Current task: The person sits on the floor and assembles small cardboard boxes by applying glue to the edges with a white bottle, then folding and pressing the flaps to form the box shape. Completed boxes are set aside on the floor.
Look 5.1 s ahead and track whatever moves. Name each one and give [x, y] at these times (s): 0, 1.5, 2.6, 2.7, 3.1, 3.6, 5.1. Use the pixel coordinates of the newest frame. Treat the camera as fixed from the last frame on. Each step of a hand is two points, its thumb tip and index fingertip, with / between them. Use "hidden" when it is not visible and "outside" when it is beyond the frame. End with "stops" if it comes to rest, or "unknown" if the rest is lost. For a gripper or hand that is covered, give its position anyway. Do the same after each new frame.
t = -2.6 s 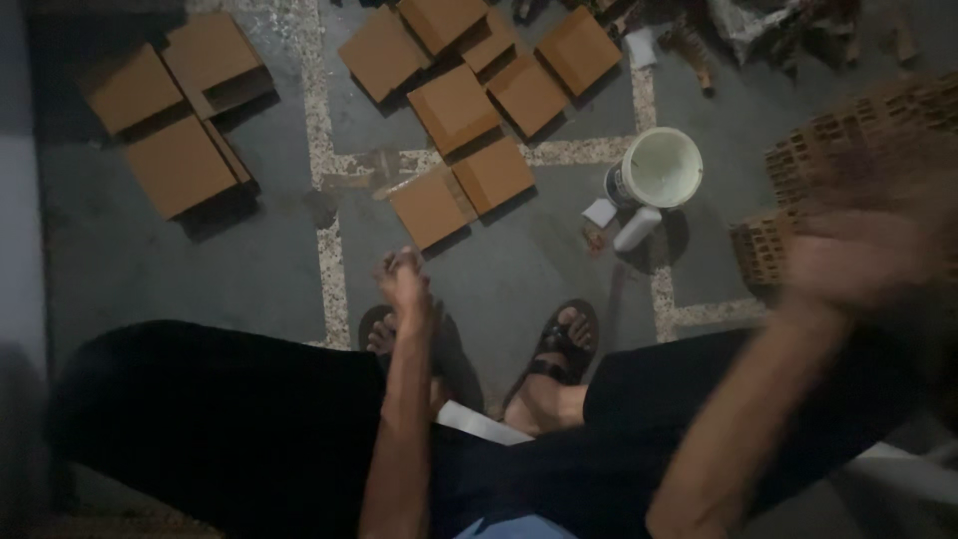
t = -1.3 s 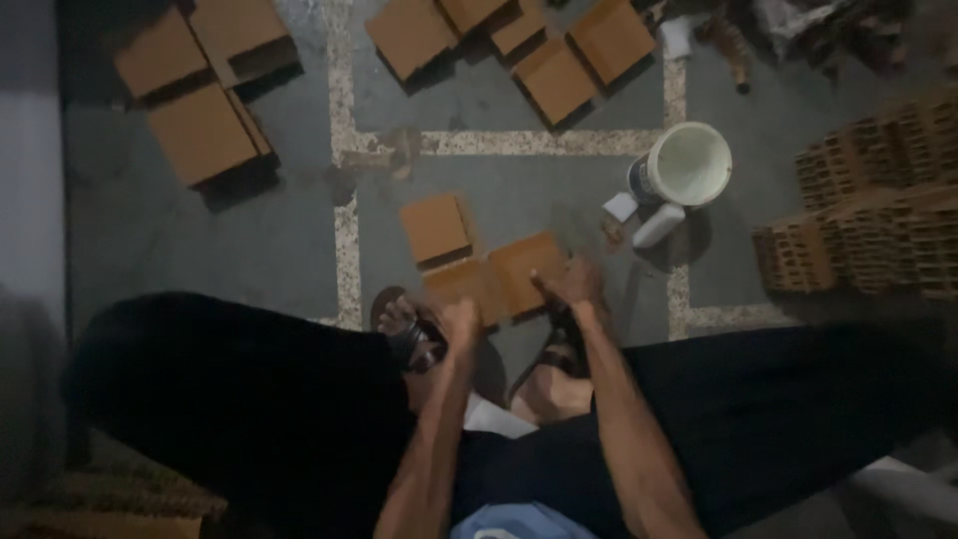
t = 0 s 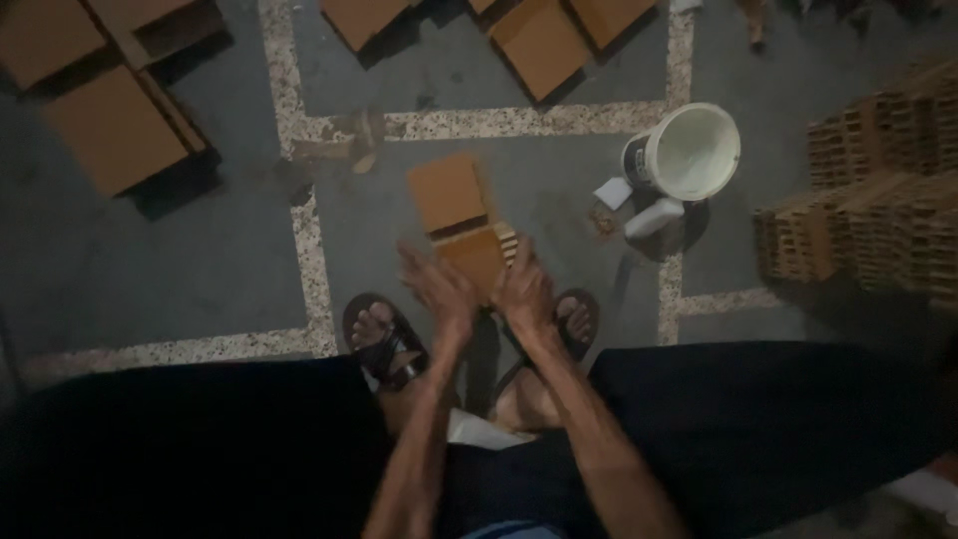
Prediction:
square brown honeycomb cardboard panel: [448, 193] [482, 244] [489, 248] stops
square brown honeycomb cardboard panel: [507, 247] [512, 249] [513, 254] [517, 268] [524, 275] stops
square brown honeycomb cardboard panel: [472, 259] [481, 291] stops
left hand: [447, 264]/[405, 244] [468, 256]/[499, 224] [501, 247]/[496, 223] [498, 248]/[497, 224] [504, 249]/[502, 226] [500, 245]/[502, 223] [500, 241]/[485, 195]
right hand: [503, 266]/[521, 235] [509, 266]/[522, 234] [502, 271]/[525, 235] [536, 271]/[537, 240] [597, 236]/[609, 234] [602, 243]/[602, 242] [530, 231]/[537, 222]

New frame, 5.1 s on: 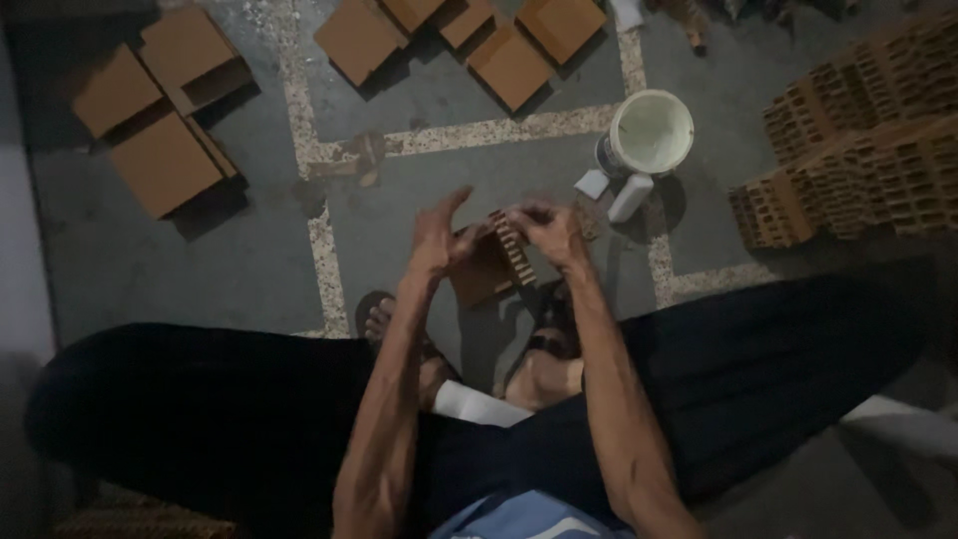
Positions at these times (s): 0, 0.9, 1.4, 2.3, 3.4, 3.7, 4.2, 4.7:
square brown honeycomb cardboard panel: [476, 234] [466, 239] [466, 239] [487, 226] [464, 252] [476, 275] [478, 284] [482, 284]
square brown honeycomb cardboard panel: [513, 250] [511, 250] [512, 254] [516, 258] [521, 227] [543, 255] [537, 262] [536, 263]
left hand: [487, 222]/[469, 184] [432, 271]/[426, 229] [402, 246]/[365, 239] [515, 234]/[455, 180] [414, 241]/[421, 226] [425, 254]/[443, 249] [445, 261]/[451, 253] [456, 262]/[453, 248]
right hand: [514, 214]/[521, 208] [531, 252]/[514, 207] [515, 253]/[512, 230] [519, 287]/[518, 265] [665, 249]/[617, 190] [587, 327]/[577, 188] [530, 365]/[560, 221] [521, 358]/[556, 227]

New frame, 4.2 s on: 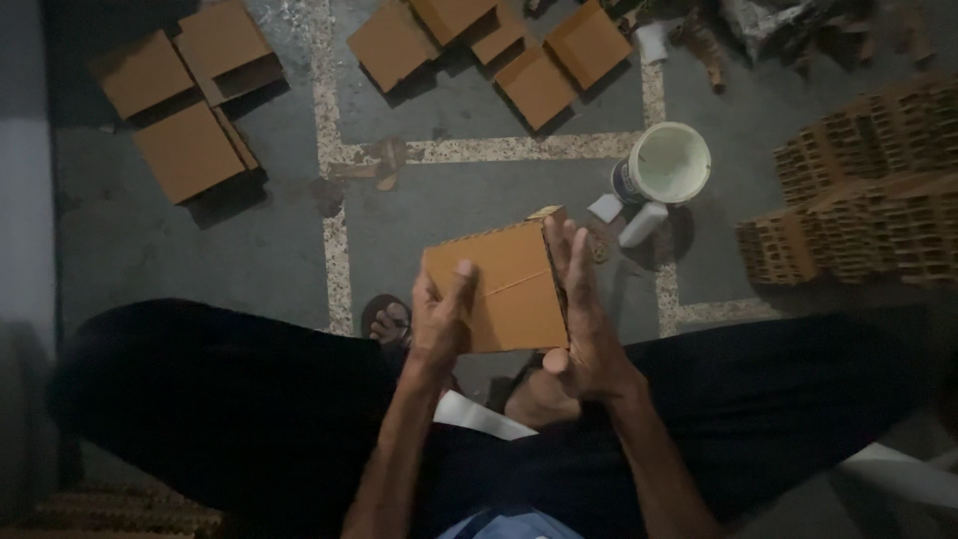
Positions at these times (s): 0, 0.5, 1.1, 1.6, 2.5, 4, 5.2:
square brown honeycomb cardboard panel: [495, 289] [498, 289] [503, 289] [504, 286] [509, 285] [516, 285] [534, 300]
square brown honeycomb cardboard panel: [557, 269] [555, 272] [561, 272] [564, 269] [571, 271] [582, 270] [602, 287]
left hand: [465, 264]/[469, 258] [475, 266]/[470, 253] [481, 267]/[478, 260] [485, 266]/[485, 262] [486, 262]/[482, 253] [489, 262]/[494, 254] [510, 273]/[512, 263]
right hand: [550, 366]/[584, 230] [539, 359]/[579, 237] [539, 348]/[588, 227] [535, 341]/[588, 226] [568, 345]/[610, 233] [622, 361]/[627, 269] [635, 349]/[646, 255]

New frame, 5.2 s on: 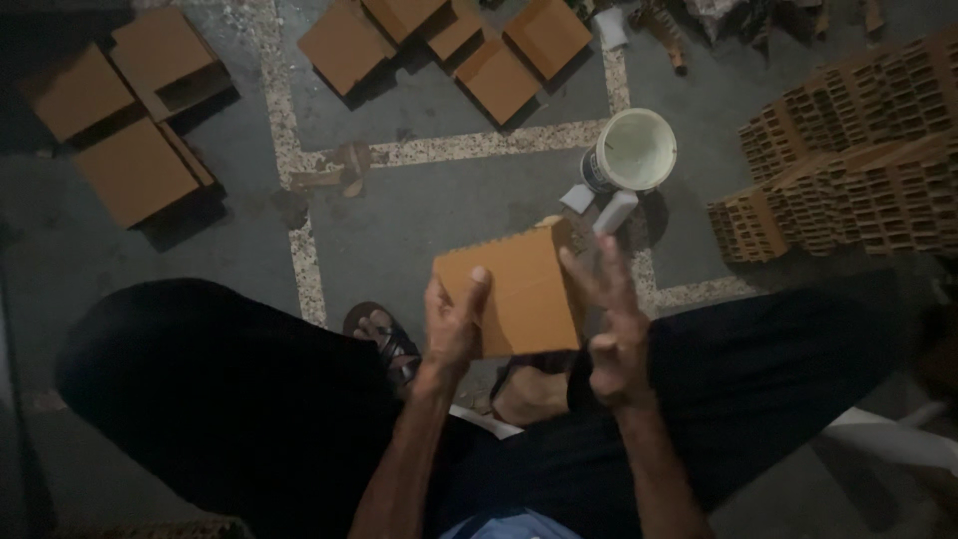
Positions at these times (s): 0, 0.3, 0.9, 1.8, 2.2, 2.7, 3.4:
square brown honeycomb cardboard panel: [507, 293] [512, 298] [504, 299] [503, 292] [495, 287] [484, 279] [480, 279]
square brown honeycomb cardboard panel: [572, 277] [575, 282] [571, 284] [568, 270] [561, 265] [554, 257] [545, 252]
left hand: [480, 269]/[482, 258] [488, 273]/[485, 260] [481, 271]/[480, 259] [476, 268]/[479, 257] [466, 262]/[473, 251] [449, 258]/[458, 247] [447, 259]/[460, 251]
right hand: [606, 338]/[613, 242] [606, 322]/[604, 216] [599, 321]/[600, 223] [591, 323]/[586, 229] [576, 332]/[570, 244] [587, 367]/[583, 274] [556, 362]/[572, 252]

